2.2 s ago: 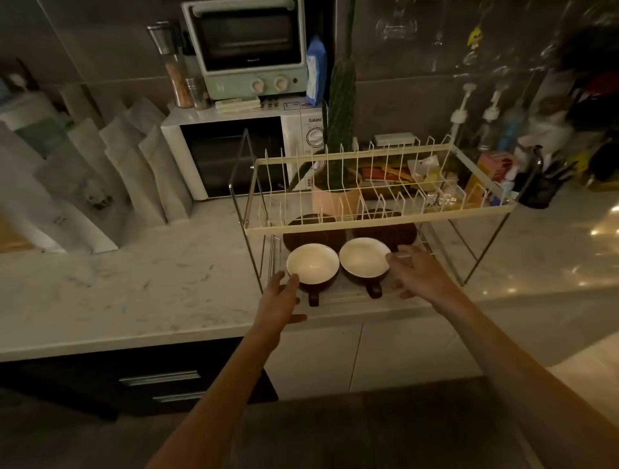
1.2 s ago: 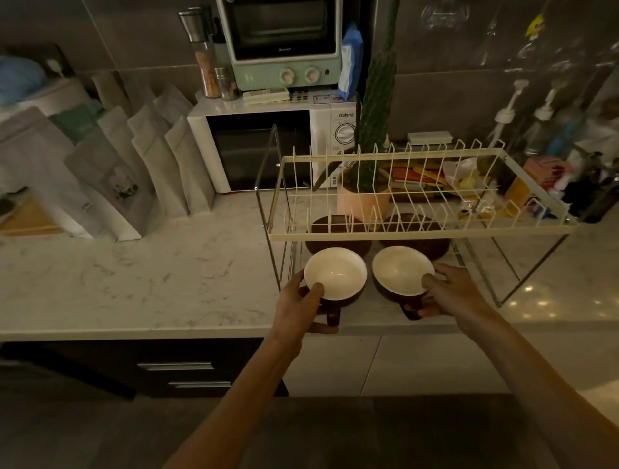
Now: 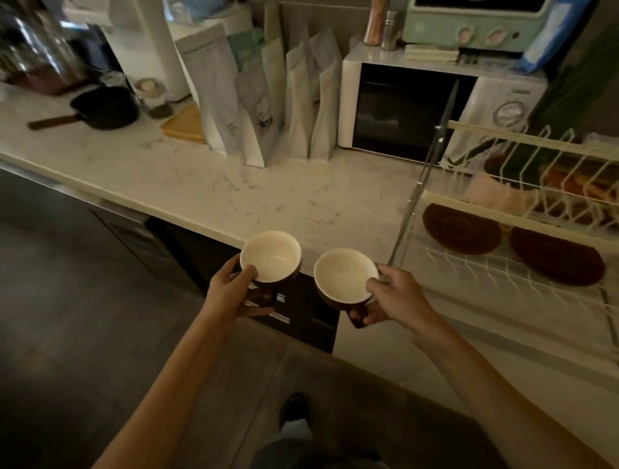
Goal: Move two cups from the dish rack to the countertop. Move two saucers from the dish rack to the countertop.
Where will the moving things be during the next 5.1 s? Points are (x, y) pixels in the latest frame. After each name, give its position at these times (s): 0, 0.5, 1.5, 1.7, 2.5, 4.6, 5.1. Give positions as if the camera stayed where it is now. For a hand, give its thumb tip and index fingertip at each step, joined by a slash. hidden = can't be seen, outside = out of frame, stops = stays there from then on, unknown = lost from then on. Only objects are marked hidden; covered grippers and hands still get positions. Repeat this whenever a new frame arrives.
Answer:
brown cup with white interior: (271, 259) (246, 202) (220, 186) stops
brown cup with white interior: (345, 278) (304, 211) (268, 190) (267, 189) stops
left hand: (257, 270)/(249, 254) (237, 210)/(229, 200) (212, 192)/(204, 188) (212, 193)/(204, 188) (211, 190)/(199, 189) unknown
right hand: (367, 285)/(367, 263) (317, 218)/(322, 208) (278, 194)/(281, 190) (276, 194)/(281, 190) (275, 185)/(290, 182) unknown

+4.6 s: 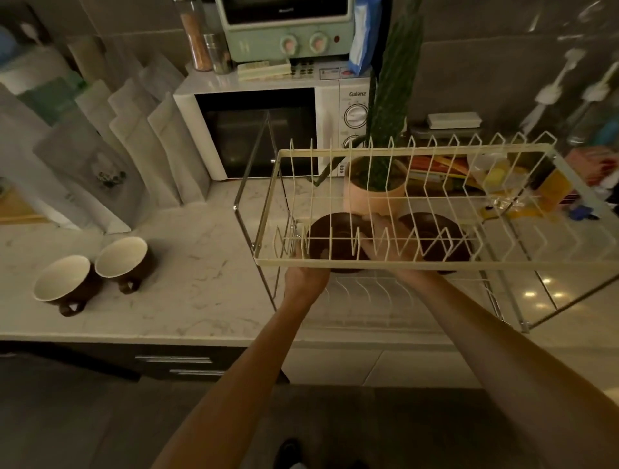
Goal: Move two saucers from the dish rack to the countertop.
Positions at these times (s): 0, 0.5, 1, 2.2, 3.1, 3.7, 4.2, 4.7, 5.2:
brown saucer: hidden hidden (351, 257) (234, 357) (215, 252) (225, 240) (228, 241) (218, 240) (223, 242)

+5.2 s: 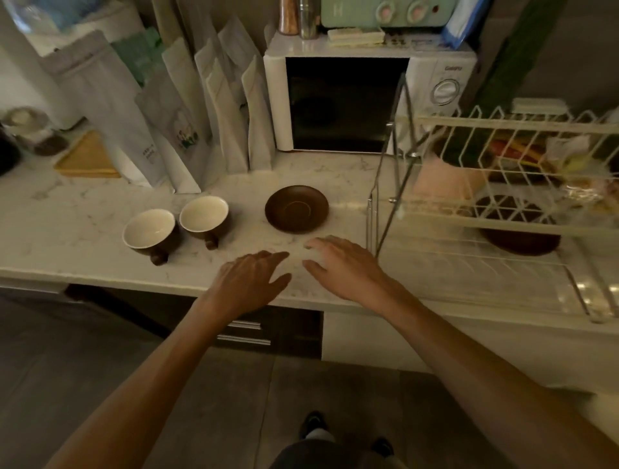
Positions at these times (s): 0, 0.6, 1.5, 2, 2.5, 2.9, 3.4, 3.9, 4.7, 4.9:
brown saucer: (517, 226) (517, 226) (510, 226) (505, 232) (499, 239) (483, 264) (437, 308) (346, 325) (292, 272) (292, 270)
left hand: (291, 274)/(289, 248) (429, 325)/(426, 290) (503, 227)/(500, 232) unknown
right hand: (304, 259)/(304, 240) (431, 302)/(419, 278) (552, 228)/(563, 228) unknown

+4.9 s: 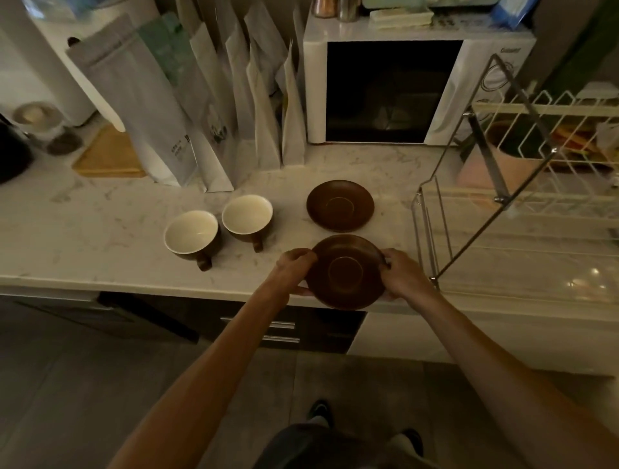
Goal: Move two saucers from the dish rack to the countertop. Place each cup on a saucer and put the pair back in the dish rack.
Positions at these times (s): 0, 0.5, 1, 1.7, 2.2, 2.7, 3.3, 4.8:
brown cup with white interior: (248, 218) (248, 218) (248, 218) (248, 217) (251, 218) (293, 197) (342, 192) (340, 194)
left hand: (314, 255)/(320, 256) (315, 255)/(321, 258) (284, 252)/(284, 244) (240, 224)/(229, 227) (241, 228)/(232, 225) (273, 204)/(266, 203) (321, 192)/(317, 186) (304, 191)/(300, 183)
right hand: (379, 263)/(374, 254) (381, 262)/(377, 252) (358, 230)/(367, 221) (260, 206)/(270, 198) (272, 214)/(268, 210) (313, 195)/(308, 192) (364, 193)/(359, 187) (340, 175)/(345, 160)

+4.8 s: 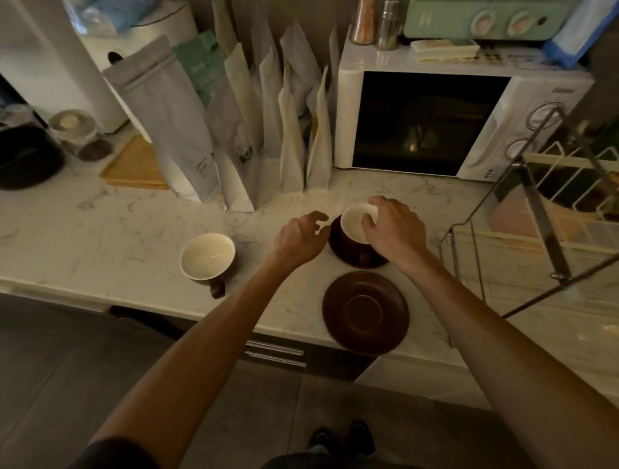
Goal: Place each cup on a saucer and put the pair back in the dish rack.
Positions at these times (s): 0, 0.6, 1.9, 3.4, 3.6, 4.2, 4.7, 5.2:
brown cup with white interior: (208, 259) (208, 259) (231, 256) (368, 299) (369, 301) (368, 303) (369, 304) (371, 319)
brown saucer: (366, 312) (366, 312) (366, 312) (366, 312) (366, 312) (366, 312) (365, 320) (366, 335)
left hand: (327, 225)/(324, 214) (184, 259)/(170, 240) (210, 255)/(205, 247) (345, 301)/(339, 283) (345, 302)/(338, 285) (345, 304)/(337, 286) (342, 292)/(333, 282) (346, 310)/(345, 298)
right hand: (368, 212)/(373, 196) (240, 244)/(239, 221) (249, 253)/(252, 237) (395, 303)/(389, 288) (395, 305)/(391, 288) (394, 305)/(391, 287) (392, 291)/(397, 281) (394, 310)/(392, 294)

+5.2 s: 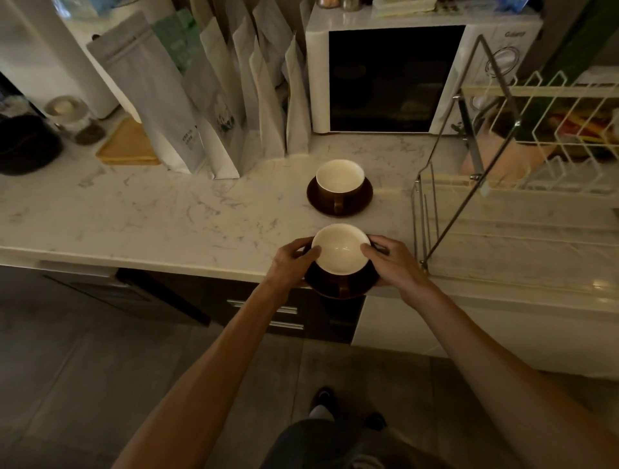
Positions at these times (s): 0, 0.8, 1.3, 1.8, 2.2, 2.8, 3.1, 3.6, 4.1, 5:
brown cup with white interior: (341, 252) (409, 305) (531, 300) outside outside outside stops
brown saucer: (341, 272) (406, 329) (519, 325) (610, 275) outside outside outside (617, 233) stops
left hand: (319, 246)/(318, 237) (384, 292)/(380, 281) (505, 292)/(493, 273) (602, 244)/(589, 230) outside/(610, 213) (614, 214)/(599, 207) (614, 214)/(598, 207) (600, 221)/(590, 214) (455, 292)/(447, 271) (319, 183)/(302, 168)
right hand: (362, 244)/(362, 233) (440, 298)/(432, 282) (574, 294)/(564, 278) outside outside outside outside outside (471, 271)/(462, 256) (355, 184)/(372, 160)

